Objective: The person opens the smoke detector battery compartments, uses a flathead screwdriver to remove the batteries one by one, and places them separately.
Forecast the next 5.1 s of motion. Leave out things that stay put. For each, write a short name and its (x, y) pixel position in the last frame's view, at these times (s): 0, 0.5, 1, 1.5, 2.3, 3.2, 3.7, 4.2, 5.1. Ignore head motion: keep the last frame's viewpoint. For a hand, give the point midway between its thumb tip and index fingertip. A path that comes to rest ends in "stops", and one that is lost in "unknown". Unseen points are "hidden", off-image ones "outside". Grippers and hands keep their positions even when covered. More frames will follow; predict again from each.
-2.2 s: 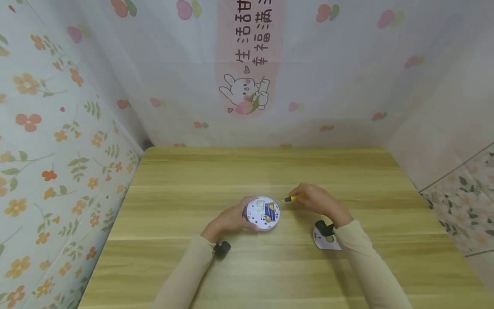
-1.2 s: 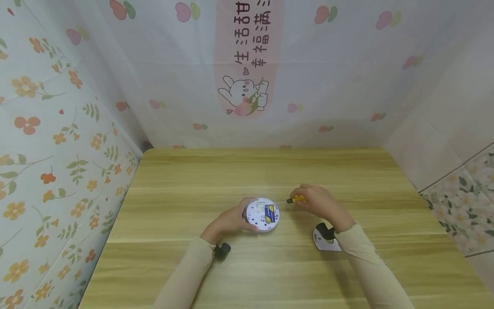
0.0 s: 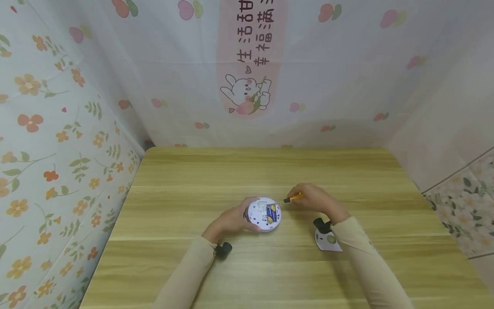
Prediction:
yellow-handled screwdriver: (289, 199) (289, 200) (289, 200) (289, 199) (281, 204) (283, 210) (277, 215) (284, 215) (297, 218)
blue and yellow battery: (274, 212) (274, 213) (274, 213) (274, 213) (275, 217) (272, 223) (266, 224) stops
right hand: (294, 201) (294, 201) (293, 201) (292, 202) (280, 207) (285, 215) (277, 215) (288, 218) (302, 222)

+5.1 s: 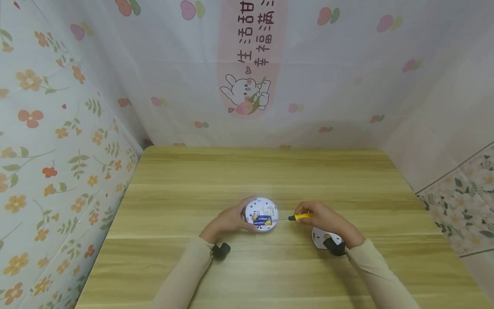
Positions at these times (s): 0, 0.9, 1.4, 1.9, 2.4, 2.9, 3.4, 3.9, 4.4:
yellow-handled screwdriver: (295, 217) (290, 215) (294, 217) (294, 218) (292, 218) (295, 219) (305, 218) (309, 219) (313, 217)
right hand: (300, 220) (296, 218) (298, 220) (298, 221) (297, 223) (297, 221) (308, 220) (311, 221) (314, 218)

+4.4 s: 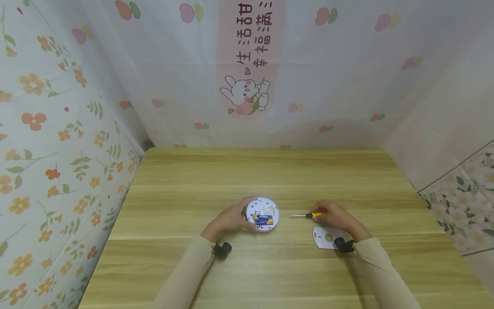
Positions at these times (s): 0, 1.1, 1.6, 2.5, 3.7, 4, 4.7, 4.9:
blue and yellow battery: (263, 222) (263, 222) (264, 222) (265, 221) (294, 214) (300, 220) stops
right hand: (315, 218) (291, 211) (277, 220) (274, 223) (303, 216) (310, 221) (309, 225) (309, 226)

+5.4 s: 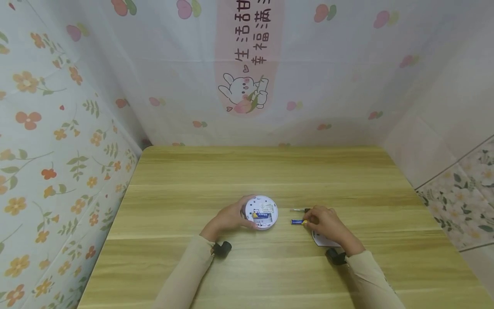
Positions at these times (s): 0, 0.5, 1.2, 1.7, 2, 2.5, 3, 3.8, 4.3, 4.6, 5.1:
blue and yellow battery: (261, 215) (261, 215) (260, 216) (262, 215) (263, 215) (264, 216) (276, 211) (297, 224) (301, 230) (301, 232) (301, 226)
right hand: (308, 223) (305, 216) (278, 209) (266, 216) (264, 218) (265, 216) (278, 212) (299, 225) (303, 232) (304, 233) (311, 231)

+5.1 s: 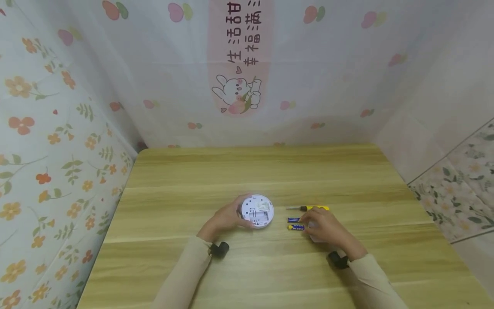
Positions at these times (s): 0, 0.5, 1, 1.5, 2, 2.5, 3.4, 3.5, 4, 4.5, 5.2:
white detector cover plate: (317, 234) (321, 232) (322, 233) (317, 229) (293, 216) (263, 213) (264, 214) (264, 214) (265, 215) (269, 215) (274, 215)
left hand: (256, 211) (255, 211) (256, 211) (256, 211) (255, 210) (255, 210) (255, 210) (255, 209) (252, 205) (249, 209) (246, 207)
right hand: (307, 228) (317, 233) (318, 235) (316, 228) (297, 213) (274, 210) (271, 213) (271, 213) stops

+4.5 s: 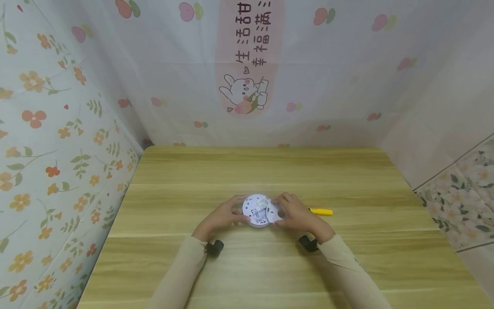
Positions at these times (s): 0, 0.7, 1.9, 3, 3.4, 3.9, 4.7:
white detector cover plate: (278, 213) (280, 214) (262, 210) stops
right hand: (276, 214) (278, 215) (260, 212) (253, 214) (255, 213) (270, 212) (270, 212)

